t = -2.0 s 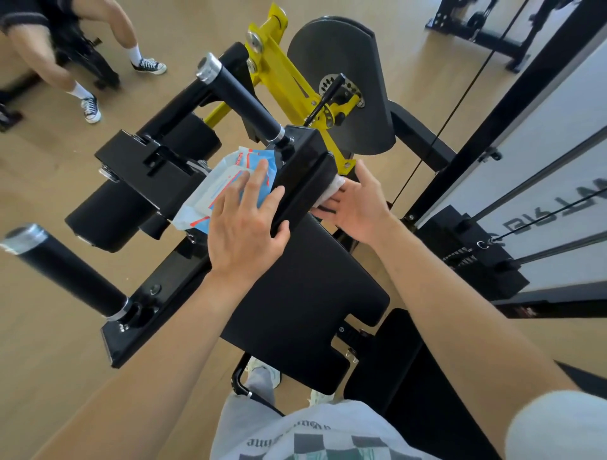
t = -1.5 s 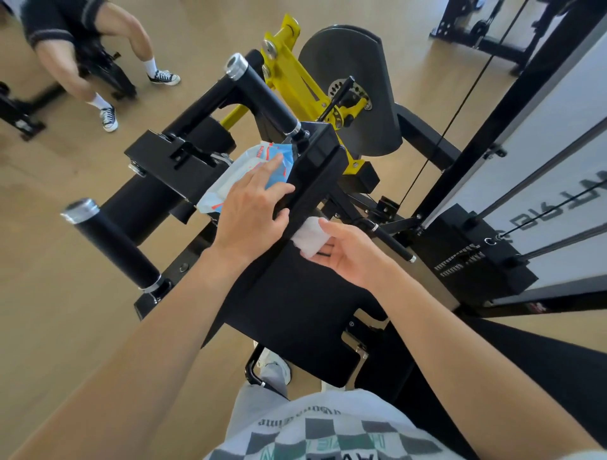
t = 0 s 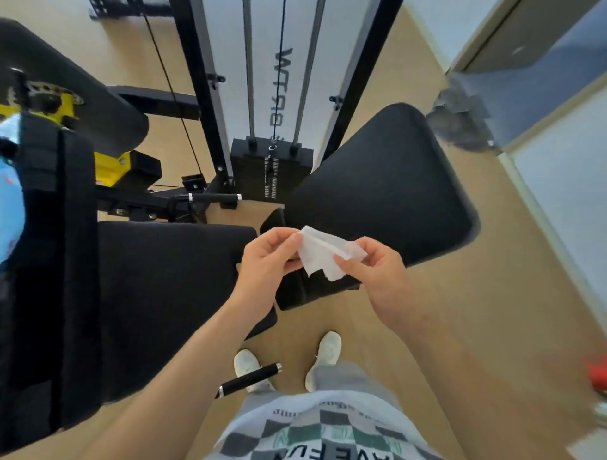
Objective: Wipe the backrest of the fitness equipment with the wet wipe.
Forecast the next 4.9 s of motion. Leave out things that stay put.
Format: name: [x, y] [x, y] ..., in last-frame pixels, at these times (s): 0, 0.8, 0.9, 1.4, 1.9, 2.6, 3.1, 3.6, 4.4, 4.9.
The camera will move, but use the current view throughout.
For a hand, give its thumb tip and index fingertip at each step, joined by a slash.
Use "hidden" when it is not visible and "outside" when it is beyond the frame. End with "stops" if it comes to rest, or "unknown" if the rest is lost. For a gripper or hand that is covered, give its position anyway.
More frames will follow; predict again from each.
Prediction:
white wet wipe: [325, 251] [463, 208] [470, 206] [448, 178] [413, 121] [430, 138] [460, 208] [465, 230] [371, 275] [330, 295]
left hand: [296, 240]/[302, 238] [447, 184]/[443, 181] [446, 184]/[444, 172] [447, 175]/[446, 162] [416, 110]/[414, 109] [434, 150]/[434, 142] [452, 224]/[459, 212] [461, 241]/[458, 225] [364, 277]/[360, 268] [322, 296]/[318, 296]
right hand: [335, 258]/[340, 258] [487, 185]/[496, 169] [499, 195]/[498, 178] [458, 189]/[454, 169] [424, 126]/[423, 114] [441, 139]/[432, 129] [475, 216]/[472, 199] [474, 245]/[478, 233] [380, 281]/[385, 278] [338, 297]/[342, 290]

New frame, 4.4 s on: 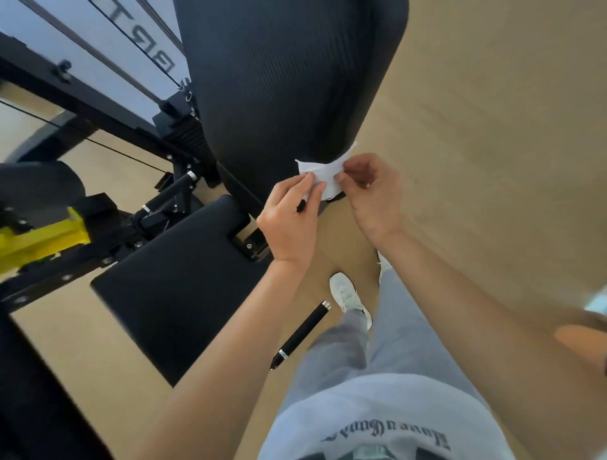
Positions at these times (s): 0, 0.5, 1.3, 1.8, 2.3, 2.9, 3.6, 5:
white wet wipe: [324, 175] [313, 221] [307, 251] [303, 255] [308, 240] [317, 204] [369, 106] outside
left hand: [315, 184]/[306, 177] [305, 227]/[301, 230] [296, 255]/[296, 256] [300, 263]/[297, 259] [302, 250]/[301, 248] [304, 212]/[304, 209] [344, 119]/[338, 114] outside
right hand: [342, 174]/[345, 167] [325, 216]/[322, 207] [317, 247]/[314, 242] [309, 251]/[310, 245] [315, 234]/[315, 230] [331, 198]/[335, 193] [377, 95]/[383, 80] outside

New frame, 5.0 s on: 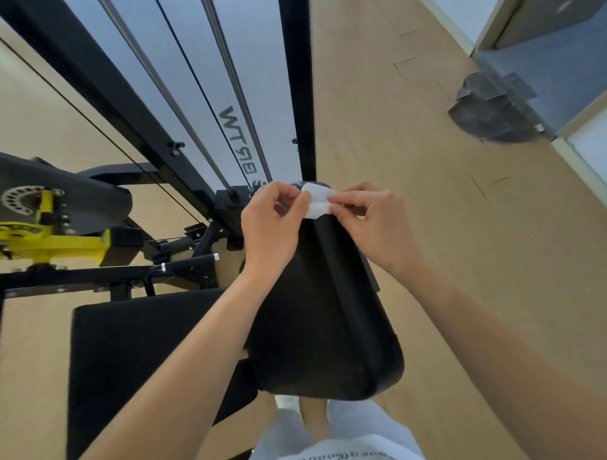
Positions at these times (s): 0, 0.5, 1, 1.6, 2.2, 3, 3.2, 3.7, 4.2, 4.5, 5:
white wet wipe: [317, 200] [291, 186] [284, 207] [266, 228] [245, 259] [242, 275] [241, 280] [240, 285] [242, 276] [246, 266] [251, 247]
left hand: [304, 192]/[302, 196] [281, 182]/[278, 188] [276, 213]/[275, 203] [259, 239]/[261, 226] [239, 269]/[240, 266] [231, 281]/[234, 279] [231, 285]/[235, 284] [231, 291]/[235, 290] [234, 278]/[237, 278] [238, 270]/[241, 269] [244, 262]/[245, 259]
right hand: [334, 207]/[329, 197] [312, 178]/[302, 176] [292, 181]/[287, 188] [273, 214]/[271, 219] [252, 250]/[248, 258] [249, 271]/[245, 272] [249, 273]/[246, 276] [244, 279]/[240, 284] [251, 270]/[247, 271] [256, 254]/[252, 258] [263, 236]/[256, 242]

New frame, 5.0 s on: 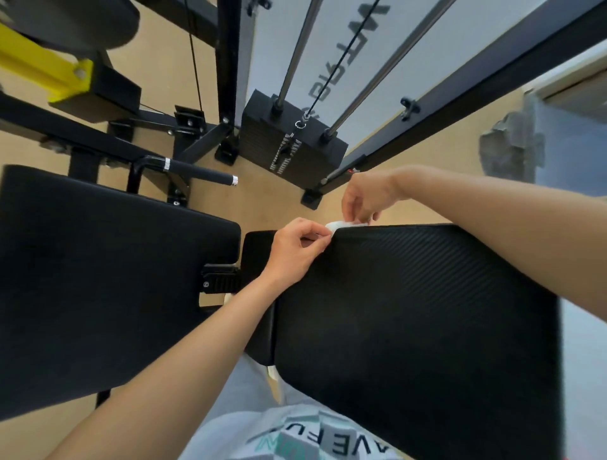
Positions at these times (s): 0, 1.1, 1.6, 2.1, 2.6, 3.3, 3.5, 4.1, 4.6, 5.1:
white wet wipe: [341, 226] [532, 242] [569, 332] [567, 397] [548, 363] [519, 316] [535, 344] [538, 296] [483, 405] [525, 294]
left hand: [326, 240]/[328, 236] [500, 243]/[516, 236] [528, 307]/[552, 309] [595, 384]/[585, 337] [533, 377]/[544, 378] [506, 360]/[531, 311] [518, 395]/[551, 339] [539, 312]/[549, 298] [477, 448]/[500, 420] [537, 330]/[539, 259]
right hand: [360, 218]/[350, 223] [568, 245]/[557, 244] [588, 344]/outside [578, 379]/[583, 389] [551, 428]/[574, 403] [504, 459]/[562, 434] outside/[567, 439] outside/[566, 446] outside outside

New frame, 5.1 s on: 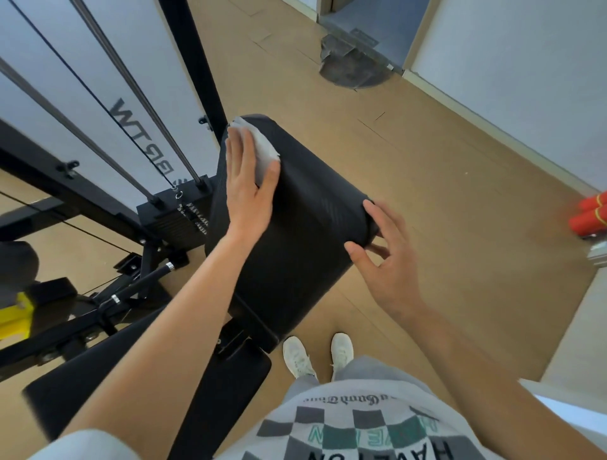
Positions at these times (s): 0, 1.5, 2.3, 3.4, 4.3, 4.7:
white wet wipe: [254, 150] [306, 254] [271, 197] [280, 218] [280, 243] [238, 194]
left hand: [275, 157]/[242, 129] [322, 271]/[305, 238] [290, 212]/[271, 182] [293, 234]/[280, 207] [295, 254]/[280, 230] [251, 201]/[236, 178]
right hand: [349, 243]/[367, 202] [336, 274]/[350, 254] [332, 268]/[346, 248] stops

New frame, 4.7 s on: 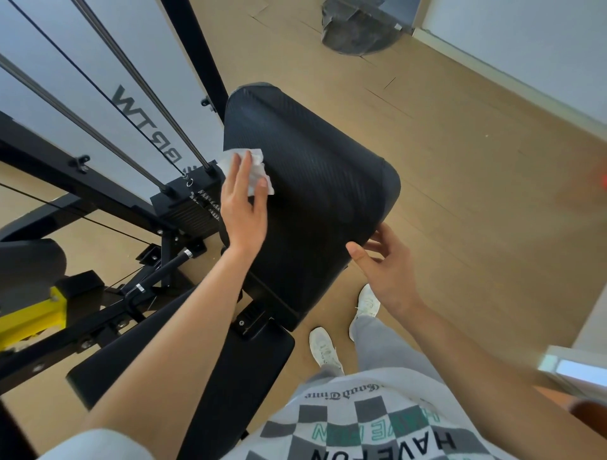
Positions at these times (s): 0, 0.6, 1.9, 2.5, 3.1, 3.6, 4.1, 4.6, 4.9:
white wet wipe: [247, 172] [294, 263] [227, 205] [249, 181] [264, 160] [283, 260] [298, 272] [279, 290] [259, 262]
left hand: [260, 178]/[243, 155] [313, 269]/[296, 248] [241, 207]/[224, 194] [269, 190]/[249, 165] [288, 176]/[269, 144] [305, 274]/[287, 244] [323, 282]/[299, 259] [300, 292]/[278, 277] [280, 266]/[260, 248]
right hand: [350, 240]/[364, 218] [349, 240]/[363, 220] [350, 240]/[364, 222] [351, 241]/[365, 220] [350, 241]/[364, 219] [349, 239]/[363, 221] [324, 270]/[340, 251] [314, 282]/[331, 262] [316, 282]/[331, 265]

